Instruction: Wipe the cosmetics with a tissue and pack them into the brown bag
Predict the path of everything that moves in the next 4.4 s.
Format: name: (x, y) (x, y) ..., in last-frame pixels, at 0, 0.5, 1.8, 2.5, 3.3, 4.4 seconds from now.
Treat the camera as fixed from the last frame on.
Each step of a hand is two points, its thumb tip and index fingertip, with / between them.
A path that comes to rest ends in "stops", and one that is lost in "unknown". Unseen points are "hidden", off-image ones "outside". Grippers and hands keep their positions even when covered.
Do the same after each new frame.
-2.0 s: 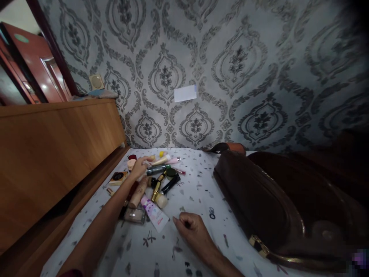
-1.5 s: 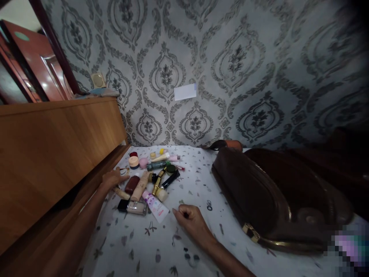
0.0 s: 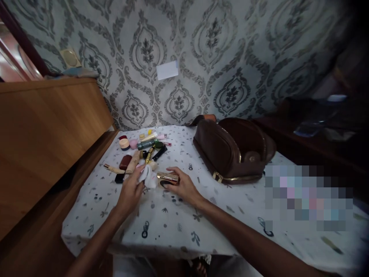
gold square compact with black round lid: (168, 179) hidden (171, 181) (172, 172) (176, 178) (175, 173)
white tissue: (149, 177) (181, 182) (162, 175) (157, 170) (168, 178) (161, 174)
left hand: (142, 180)/(148, 168) (176, 184)/(181, 172) (162, 178)/(165, 165) (160, 172)/(162, 169) (165, 180)/(169, 168) (162, 178)/(162, 180)
right hand: (164, 186)/(165, 172) (169, 187)/(171, 186) (167, 180)/(165, 177) (174, 168)/(173, 166) (169, 180)/(173, 183) (175, 170)/(176, 168)

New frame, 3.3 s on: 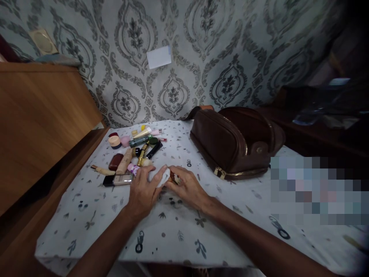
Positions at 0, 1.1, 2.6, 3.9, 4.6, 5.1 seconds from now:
white tissue: (164, 178) (156, 173) (158, 179) (150, 172) (157, 177) (152, 172)
left hand: (160, 180)/(165, 166) (157, 178)/(157, 179) (158, 177)/(159, 179) (155, 173)/(155, 171) (158, 179)/(159, 170) (156, 174)/(156, 166)
right hand: (164, 180)/(170, 183) (171, 168)/(172, 165) (166, 178)/(165, 171) (167, 176)/(167, 165) (168, 175)/(172, 170) (167, 172)/(173, 168)

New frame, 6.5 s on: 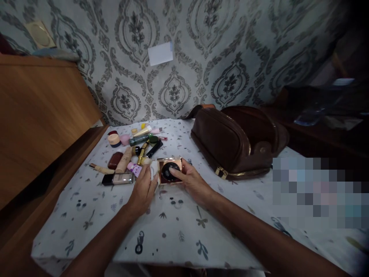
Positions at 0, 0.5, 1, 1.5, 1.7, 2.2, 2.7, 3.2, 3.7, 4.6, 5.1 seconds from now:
gold square compact with black round lid: (170, 171) (172, 164) (168, 175) (173, 162) (174, 165) (172, 167) (164, 173) (169, 170) (164, 171) stops
white tissue: (155, 171) (157, 170) (161, 172) (172, 176) (164, 171) (157, 173) (150, 175) (155, 173) (148, 167) (149, 173) (149, 167)
left hand: (156, 174)/(157, 164) (158, 176)/(159, 164) (159, 177)/(162, 160) (164, 183)/(175, 169) (159, 177)/(165, 162) unknown
right hand: (169, 168)/(170, 163) (182, 153)/(173, 157) (171, 164)/(167, 167) (179, 155)/(173, 158) (179, 157)/(173, 159) (177, 159)/(169, 162) (168, 177)/(167, 165) (169, 173)/(170, 160) (170, 170)/(171, 167) (170, 169)/(173, 168) (167, 175)/(164, 166)

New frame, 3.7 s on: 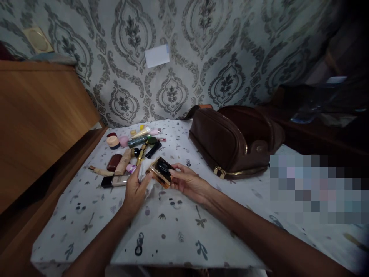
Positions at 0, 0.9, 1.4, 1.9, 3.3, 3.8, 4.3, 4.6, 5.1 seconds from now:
gold square compact with black round lid: (162, 172) (164, 172) (162, 173) (163, 163) (168, 173) (169, 176) (172, 165) (170, 169) (170, 166)
white tissue: (146, 168) (148, 174) (147, 168) (165, 177) (157, 174) (160, 175) (159, 176) (161, 176) (164, 176)
left hand: (151, 170)/(150, 163) (153, 176)/(152, 172) (152, 174)/(152, 160) (158, 185)/(170, 172) (151, 180)/(159, 162) (153, 182)/(161, 163) (160, 184)/(164, 164) (158, 182)/(165, 166) (157, 183)/(167, 174)
right hand: (168, 170)/(170, 167) (168, 170)/(171, 169) (165, 175)/(162, 167) (171, 166)/(165, 169) (170, 167)/(161, 171) (169, 169)/(164, 175) (176, 159)/(171, 161) (170, 165)/(166, 163) (173, 161)/(169, 162)

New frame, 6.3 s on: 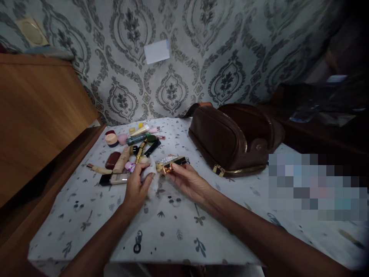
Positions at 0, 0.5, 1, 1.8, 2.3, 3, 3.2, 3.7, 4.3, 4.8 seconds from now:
gold square compact with black round lid: (171, 164) (171, 163) (167, 173) (164, 172) (165, 162) (167, 169) (168, 172) (167, 165) (167, 170) (161, 185)
white tissue: (152, 183) (157, 185) (152, 175) (152, 168) (167, 175) (152, 173) (153, 182) (154, 176) (155, 175) (154, 171)
left hand: (151, 172)/(150, 166) (156, 179)/(156, 174) (154, 175)/(156, 170) (151, 170)/(154, 172) (162, 182)/(168, 167) (154, 170)/(158, 171) (158, 174)/(161, 171) (153, 178)/(157, 167) (155, 177)/(162, 165) (153, 173)/(158, 167)
right hand: (171, 164)/(171, 162) (169, 168)/(172, 151) (162, 187)/(162, 158) (165, 180)/(160, 157) (171, 162)/(168, 154) (172, 161)/(166, 157) (173, 156)/(161, 159) (173, 156)/(166, 162) (169, 169)/(166, 157) (158, 201)/(157, 159)

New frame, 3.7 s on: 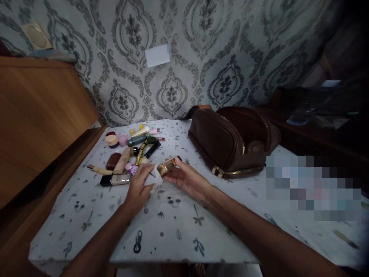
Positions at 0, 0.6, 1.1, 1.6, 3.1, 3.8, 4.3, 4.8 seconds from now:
gold square compact with black round lid: (167, 166) (167, 171) (161, 186) (163, 184) (163, 183) (166, 174) (164, 179) (159, 184)
white tissue: (155, 176) (155, 175) (155, 172) (156, 180) (156, 178) (165, 190) (150, 178) (150, 177)
left hand: (154, 179)/(158, 168) (155, 178)/(162, 166) (154, 174)/(158, 168) (156, 180)/(162, 173) (150, 187)/(160, 167) (158, 192)/(168, 184) (150, 176)/(153, 172) (151, 177)/(155, 169)
right hand: (173, 157)/(167, 163) (169, 170)/(167, 158) (158, 201)/(157, 160) (160, 199)/(161, 155) (164, 198)/(157, 161) (170, 190)/(164, 160) (169, 194)/(159, 163) (162, 198)/(154, 169)

